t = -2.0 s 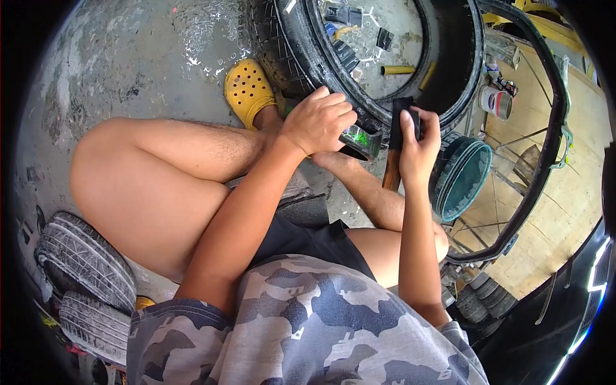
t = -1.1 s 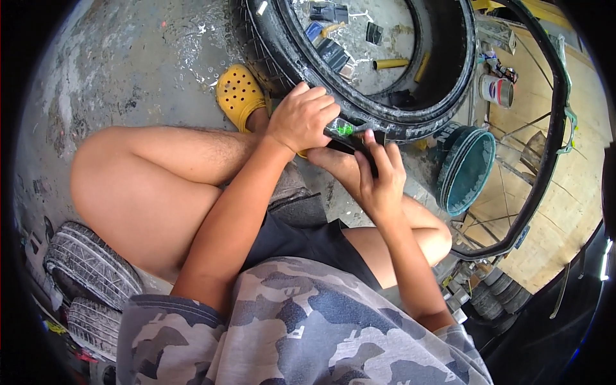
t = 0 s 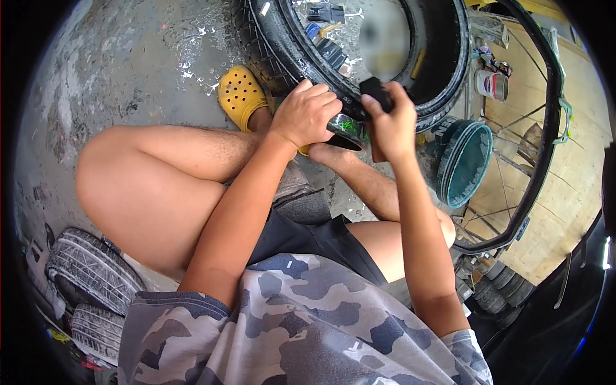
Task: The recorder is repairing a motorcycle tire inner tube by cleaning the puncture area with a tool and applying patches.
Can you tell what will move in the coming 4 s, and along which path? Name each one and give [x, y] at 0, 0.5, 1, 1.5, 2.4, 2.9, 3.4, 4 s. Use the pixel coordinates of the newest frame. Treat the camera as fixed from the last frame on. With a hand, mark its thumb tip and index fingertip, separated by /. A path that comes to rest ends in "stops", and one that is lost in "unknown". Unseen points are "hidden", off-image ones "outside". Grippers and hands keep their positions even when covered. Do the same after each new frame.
brown sanding stick wrapped in black sandpaper: [376, 104] [372, 143] [367, 127] [372, 118] [372, 141] [365, 115] [376, 140] [369, 134]
right hand: [370, 100]/[379, 90] [369, 126]/[377, 120] [360, 118]/[365, 105] [363, 105]/[368, 95] [366, 132]/[372, 119] [360, 109]/[366, 94] [371, 132]/[377, 117] [362, 123]/[367, 109]

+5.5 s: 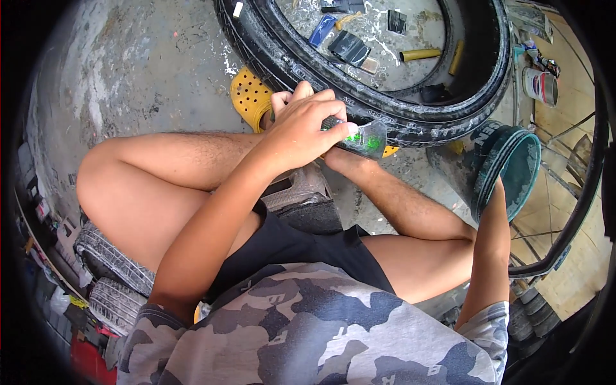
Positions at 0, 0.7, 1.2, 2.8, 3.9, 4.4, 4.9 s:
black curved plastic housing with green markings: [356, 138] [346, 116] [379, 142] [403, 186] [395, 172] [396, 175] [399, 175]
brown sanding stick wrapped in black sandpaper: hidden [377, 122] [419, 170] [419, 198] [427, 172] stops
left hand: [354, 133]/[335, 127] [354, 108]/[343, 104] [372, 157]/[370, 131] [400, 198]/[400, 183] [393, 185]/[383, 163] [382, 184]/[388, 167] [384, 180]/[387, 165]
right hand: [485, 158]/[481, 150] [379, 128]/[389, 104] [427, 149]/[441, 141] [420, 197]/[436, 181] [425, 173]/[440, 154] [418, 176]/[436, 154] [420, 176]/[438, 152]

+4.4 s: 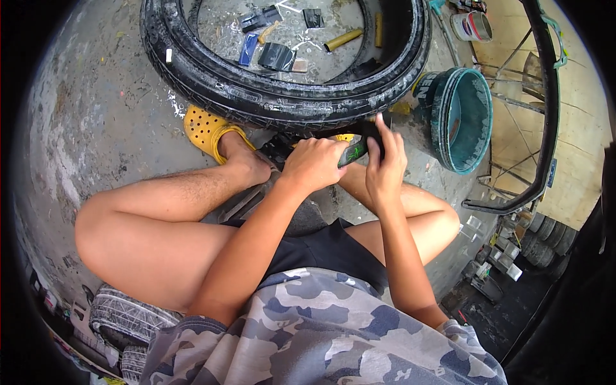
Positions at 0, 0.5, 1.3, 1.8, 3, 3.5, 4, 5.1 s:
brown sanding stick wrapped in black sandpaper: [374, 140] [375, 141] [371, 154] [373, 155] [372, 156] [366, 151] [374, 146] [368, 151]
right hand: [371, 145]/[379, 119] [374, 145]/[381, 117] [371, 157]/[376, 130] [367, 161]/[376, 134] [372, 156]/[377, 132] [366, 160]/[373, 134] [372, 154]/[381, 130] [368, 162]/[374, 136]

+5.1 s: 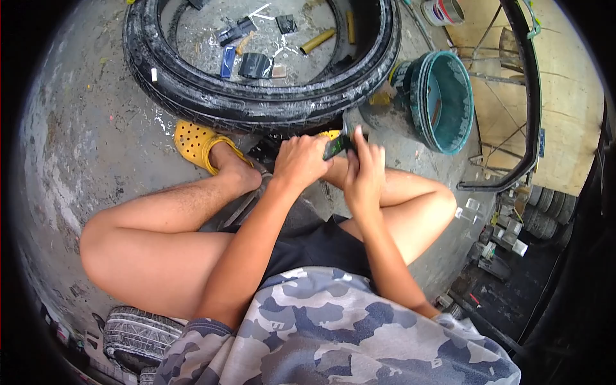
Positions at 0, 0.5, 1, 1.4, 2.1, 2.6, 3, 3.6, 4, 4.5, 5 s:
black curved plastic housing with green markings: [335, 146] [343, 134] [333, 145] [321, 141] [322, 135] [321, 133] [320, 141] [326, 140] stops
brown sanding stick wrapped in black sandpaper: [355, 144] [450, 99] [427, 101] [381, 115] [331, 167] [353, 138] [344, 145] [343, 146] [360, 133] [357, 132] [344, 150]
left hand: [330, 157]/[325, 145] [344, 145]/[333, 146] [336, 150]/[328, 148] [339, 127]/[322, 133] [319, 157]/[325, 123] [317, 151]/[313, 130] [322, 153]/[303, 148] stops
right hand: [356, 155]/[359, 129] [443, 90]/[449, 80] [423, 95]/[421, 88] [396, 121]/[381, 105] [335, 177]/[343, 136] [353, 148]/[369, 120] [345, 151]/[351, 130] [345, 150]/[356, 132] [349, 146]/[362, 129] [351, 143]/[363, 125] [345, 152]/[355, 133]

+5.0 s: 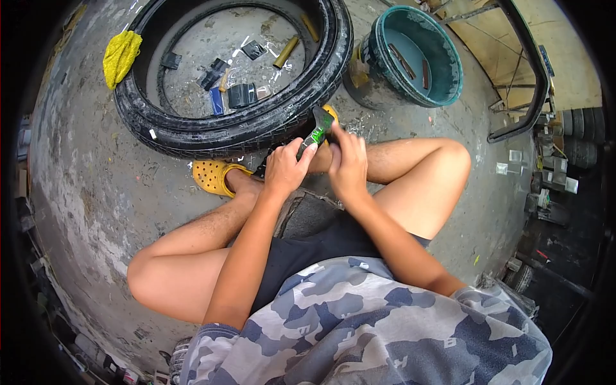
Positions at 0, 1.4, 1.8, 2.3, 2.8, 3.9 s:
black curved plastic housing with green markings: [316, 135] [305, 136] [309, 134] [306, 141] [303, 144] [298, 113]
brown sanding stick wrapped in black sandpaper: [333, 139] [323, 142] [403, 57] [382, 65] [357, 76] [365, 101]
left hand: [314, 145]/[302, 150] [304, 147]/[294, 159] [309, 142]/[304, 156] [316, 157]/[313, 149] [327, 126]/[318, 138] [264, 111]/[281, 80]
right hand: [335, 140]/[336, 119] [326, 152]/[329, 130] [401, 64]/[406, 48] [384, 70]/[375, 65] [371, 85]/[353, 76] [363, 101]/[360, 78]

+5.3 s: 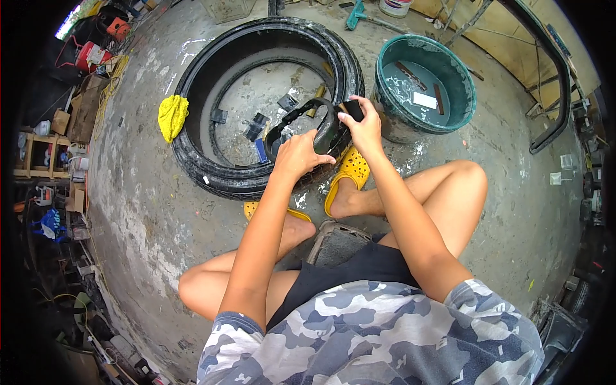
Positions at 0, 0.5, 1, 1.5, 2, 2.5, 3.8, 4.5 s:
black curved plastic housing with green markings: [310, 130] [297, 129] [304, 127] [291, 139] [281, 146] [285, 140] [282, 144] [277, 143]
brown sanding stick wrapped in black sandpaper: [351, 111] [332, 126] [338, 109] [338, 105] [319, 119] [322, 119] [300, 155] [316, 121]
left hand: [334, 161]/[314, 141] [326, 153]/[313, 146] [326, 156]/[311, 148] [282, 159]/[272, 140] [292, 165]/[282, 153] [298, 159]/[289, 151] [296, 155]/[286, 143] [298, 169]/[285, 152]
right hand: [340, 118]/[350, 98] [330, 125]/[332, 116] [331, 113]/[333, 103] [325, 101]/[334, 94] [311, 125]/[319, 112] [324, 127]/[324, 112] [307, 147]/[306, 129] [309, 126]/[311, 111]

